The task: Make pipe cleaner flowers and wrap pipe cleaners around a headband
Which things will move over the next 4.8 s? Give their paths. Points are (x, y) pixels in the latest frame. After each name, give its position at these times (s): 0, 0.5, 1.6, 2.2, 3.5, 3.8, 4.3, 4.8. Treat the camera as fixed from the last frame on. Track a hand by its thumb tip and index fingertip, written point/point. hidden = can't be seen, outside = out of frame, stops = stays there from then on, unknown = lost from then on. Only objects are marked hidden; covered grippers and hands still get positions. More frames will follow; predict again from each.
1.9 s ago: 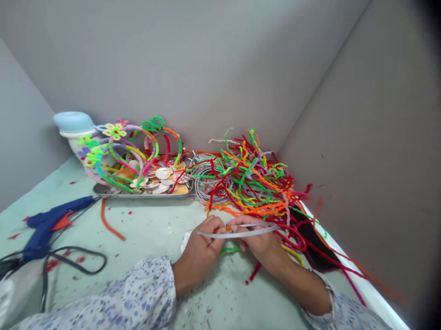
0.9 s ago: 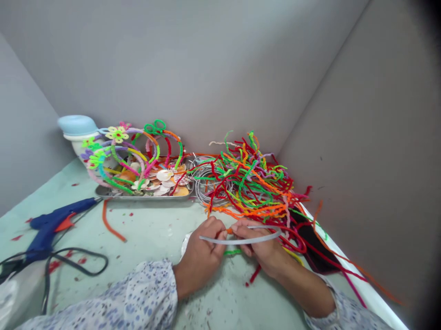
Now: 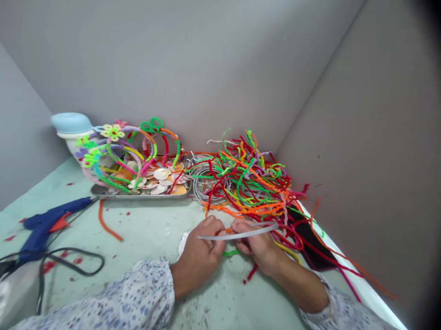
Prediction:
grey headband with orange-wrapped end: (238, 236) (239, 234) (230, 194) (231, 216) (231, 220) (232, 230) (235, 243) (230, 193)
right hand: (235, 226)/(240, 238) (234, 225)/(238, 239) (225, 229)/(222, 226) (227, 231)/(226, 230) (226, 227)/(223, 229) (228, 228)/(226, 232) (228, 229)/(228, 231) (229, 221)/(225, 221)

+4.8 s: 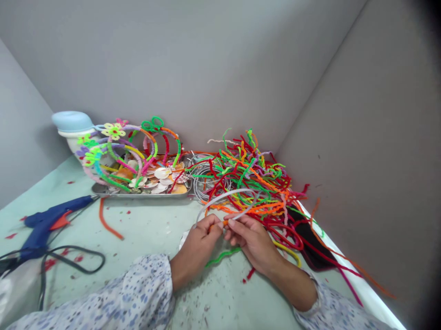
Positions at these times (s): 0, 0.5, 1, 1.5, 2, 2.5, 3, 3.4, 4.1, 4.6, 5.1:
grey headband with orange-wrapped end: (231, 192) (229, 169) (231, 176) (233, 187) (233, 188) (233, 186) (237, 185) (236, 187) (231, 187) (222, 184) (225, 179)
left hand: (222, 222)/(224, 236) (222, 220)/(222, 218) (218, 217)/(216, 224) (221, 225)/(221, 224) (221, 226)/(222, 235) (222, 226)/(224, 231) (222, 229)/(223, 237) (225, 234)/(228, 239) (219, 222)/(224, 227) (224, 233)/(224, 240) (231, 240)/(235, 242)
right hand: (229, 220)/(225, 219) (236, 213)/(234, 217) (241, 214)/(238, 218) (241, 215)/(237, 217) (241, 213)/(238, 219) (242, 215)/(236, 218) (238, 221)/(238, 229) (232, 228)/(232, 229) (233, 201)/(231, 217) (232, 193)/(234, 209) (240, 194)/(250, 213)

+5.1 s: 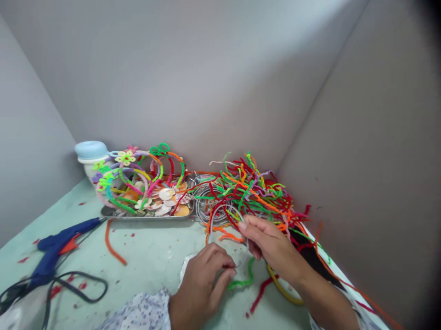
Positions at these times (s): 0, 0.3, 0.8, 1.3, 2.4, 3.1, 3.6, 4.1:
grey headband with orange-wrapped end: (225, 205) (224, 210) (211, 253) (188, 249) (178, 247) (176, 238) stops
left hand: (231, 270)/(235, 272) (232, 273)/(237, 275) (229, 270)/(235, 269) (217, 249)/(227, 244) (212, 251)/(219, 251) (204, 237)/(210, 235) (208, 238)/(212, 237) (210, 241)/(214, 241)
right hand: (238, 223)/(249, 242) (236, 234)/(247, 252) (220, 283)/(226, 292) (263, 206)/(256, 205) (269, 191)/(266, 189) (269, 190)/(268, 189) (272, 191)/(269, 187) (260, 186)/(257, 187)

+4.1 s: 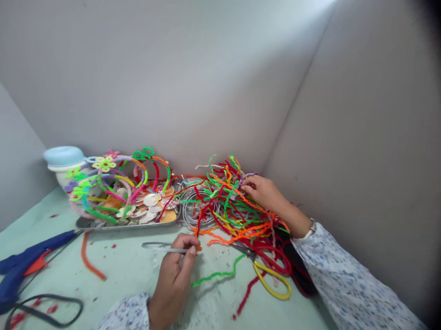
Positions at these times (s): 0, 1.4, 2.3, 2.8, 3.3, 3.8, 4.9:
grey headband with orange-wrapped end: (162, 247) (164, 249) (162, 244) (163, 251) (144, 318) (130, 287) (242, 282)
lime green pipe cleaner: hidden hidden (272, 174) (240, 210) (238, 214) (252, 287) (237, 208)
left hand: (194, 246)/(199, 246) (197, 248)/(203, 251) (188, 244)/(197, 243) (196, 248)/(203, 246) (203, 258)/(210, 254) (197, 237)/(199, 239) outside
right hand: (244, 187)/(242, 188) (235, 192)/(235, 196) (270, 160)/(270, 162) (252, 192)/(252, 196) (252, 197)/(253, 199) (227, 253)/(230, 253) (258, 188)/(258, 190)

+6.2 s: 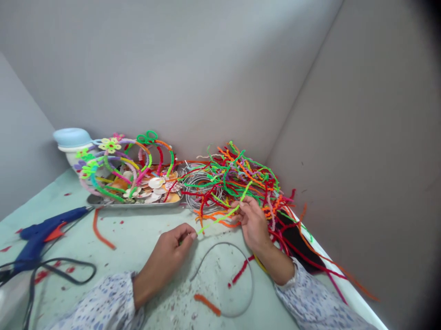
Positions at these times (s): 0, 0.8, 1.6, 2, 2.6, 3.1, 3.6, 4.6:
left hand: (196, 233)/(196, 243) (189, 226)/(189, 234) (191, 228)/(190, 237) (194, 230)/(195, 235) (187, 222)/(187, 237) (189, 228)/(187, 241) (204, 255)/(190, 272) (200, 237)/(194, 256)
right hand: (241, 202)/(242, 201) (261, 197)/(248, 197) (261, 191)/(252, 199) (240, 200)/(235, 201) (245, 199)/(243, 203) (245, 198)/(243, 199) (244, 197)/(245, 203) (249, 194)/(249, 198)

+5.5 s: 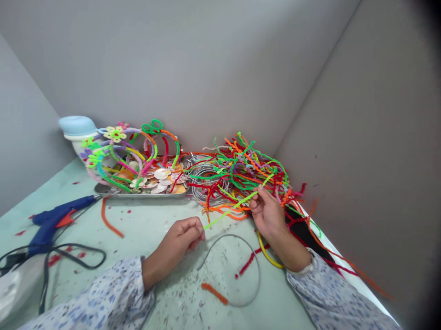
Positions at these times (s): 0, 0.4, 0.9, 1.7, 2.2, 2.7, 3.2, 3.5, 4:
grey headband with orange-wrapped end: (255, 255) (255, 255) (255, 255) (255, 255) (255, 255) (255, 255) (255, 257) (251, 243) (203, 192)
lime green pipe cleaner: (238, 204) (240, 205) (240, 206) (202, 246) (202, 239) (214, 229) (259, 184) (262, 179) (259, 192)
left hand: (202, 228)/(202, 239) (199, 236)/(193, 244) (204, 229)/(201, 245) (216, 235)/(208, 246) (215, 230)/(207, 241) (209, 222)/(212, 237) (230, 323)/(231, 301) (225, 278)/(228, 282) (191, 214)/(192, 215)
right hand: (259, 186)/(258, 191) (259, 186)/(258, 191) (260, 185)/(259, 191) (243, 195)/(238, 196) (248, 192)/(246, 197) (234, 203)/(229, 208) (277, 175)/(275, 182) (279, 174)/(279, 179) (262, 190)/(259, 188)

